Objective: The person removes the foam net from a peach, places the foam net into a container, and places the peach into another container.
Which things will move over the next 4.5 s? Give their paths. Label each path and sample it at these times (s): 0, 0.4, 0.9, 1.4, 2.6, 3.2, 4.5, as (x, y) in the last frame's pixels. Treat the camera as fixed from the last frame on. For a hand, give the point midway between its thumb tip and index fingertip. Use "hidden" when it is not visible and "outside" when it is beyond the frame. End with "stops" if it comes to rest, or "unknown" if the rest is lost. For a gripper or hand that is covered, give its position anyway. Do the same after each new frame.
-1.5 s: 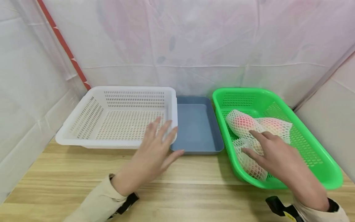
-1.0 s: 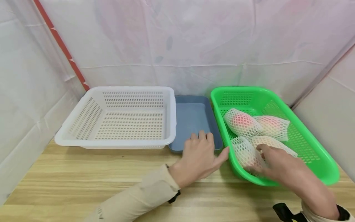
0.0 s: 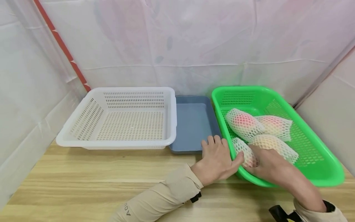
pink and yellow peach: (247, 157) (248, 157) (252, 155) (256, 154) (219, 163) (200, 173) (203, 175)
white foam net sleeve: (245, 154) (246, 153) (250, 152) (252, 151) (213, 158) (194, 171) (199, 172)
left hand: (238, 155) (242, 154) (241, 149) (223, 137) (179, 158) (172, 167) (176, 169)
right hand: (253, 157) (255, 158) (261, 157) (262, 155) (224, 162) (205, 174) (209, 174)

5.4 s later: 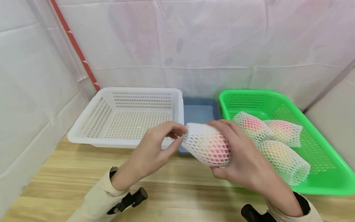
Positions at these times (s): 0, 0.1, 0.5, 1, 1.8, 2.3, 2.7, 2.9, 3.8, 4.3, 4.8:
pink and yellow peach: (214, 148) (214, 143) (207, 129) (194, 128) (189, 125) (182, 125) (179, 126) (177, 127) (174, 130) stops
white foam net sleeve: (207, 145) (207, 141) (202, 129) (197, 129) (194, 124) (192, 124) (192, 124) (193, 125) (194, 128) stops
left hand: (190, 137) (188, 133) (183, 130) (190, 134) (189, 129) (186, 129) (185, 127) (186, 129) stops
right hand: (216, 147) (214, 142) (209, 130) (202, 127) (202, 124) (204, 120) (204, 121) (204, 123) (204, 128) (205, 127) (207, 124)

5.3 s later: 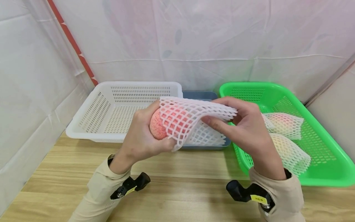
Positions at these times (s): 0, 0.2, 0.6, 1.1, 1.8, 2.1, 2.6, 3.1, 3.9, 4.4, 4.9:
pink and yellow peach: (168, 123) (167, 123) (165, 120) (164, 115) (161, 113) (162, 113) (163, 113) (161, 114) (157, 115) (151, 119) (149, 121)
white foam net sleeve: (196, 121) (199, 121) (207, 118) (219, 108) (218, 96) (214, 88) (204, 106) (191, 113) (193, 109) stops
left hand: (182, 125) (181, 125) (181, 119) (178, 113) (174, 110) (175, 110) (176, 109) (174, 110) (170, 112) (162, 118) (158, 121)
right hand: (212, 116) (214, 116) (223, 111) (236, 103) (241, 94) (232, 95) (215, 109) (205, 116) (195, 111) (188, 120) (189, 123)

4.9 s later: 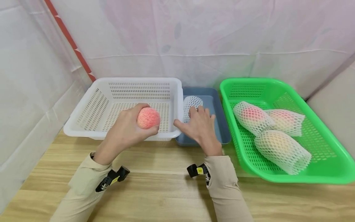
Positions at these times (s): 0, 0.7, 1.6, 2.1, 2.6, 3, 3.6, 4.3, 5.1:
pink and yellow peach: (148, 119) (142, 116) (139, 117) (140, 121) (141, 122) (147, 125) stops
left hand: (157, 118) (151, 115) (147, 117) (148, 122) (148, 121) (147, 123) (149, 120) (158, 118) (183, 117)
right hand: (188, 121) (188, 121) (188, 122) (187, 123) (186, 123) (186, 124) (185, 123) (191, 120) (213, 119)

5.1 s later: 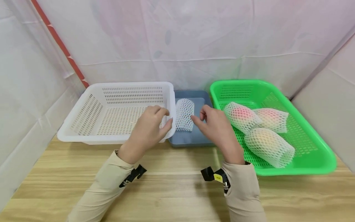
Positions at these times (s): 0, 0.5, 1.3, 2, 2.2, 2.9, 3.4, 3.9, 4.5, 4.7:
yellow peach in foam net: (269, 147) (269, 147) (269, 147) (269, 147) (269, 147) (261, 143) (259, 142) (257, 144) (260, 140) (260, 140)
left hand: (176, 118) (206, 129) (237, 138) (237, 140) (236, 141) (236, 143) stops
right hand: (204, 119) (222, 120) (262, 131) (280, 141) (279, 141) (277, 139) (271, 137) (267, 143) (268, 139) (269, 140)

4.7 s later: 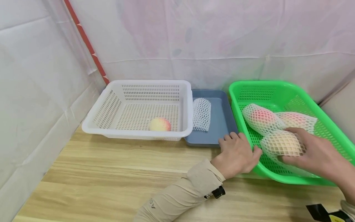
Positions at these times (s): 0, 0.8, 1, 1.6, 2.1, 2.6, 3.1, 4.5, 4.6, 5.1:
yellow peach in foam net: (284, 146) (283, 146) (281, 145) (247, 149) (215, 167) (216, 167) (216, 167) (223, 152) (223, 150) (227, 133)
left hand: (256, 148) (247, 139) (243, 138) (221, 132) (209, 143) (209, 145) (207, 147) (211, 149) (210, 147) (208, 128)
right hand: (293, 146) (291, 147) (288, 145) (253, 151) (222, 169) (220, 169) (220, 168) (229, 155) (229, 153) (235, 134)

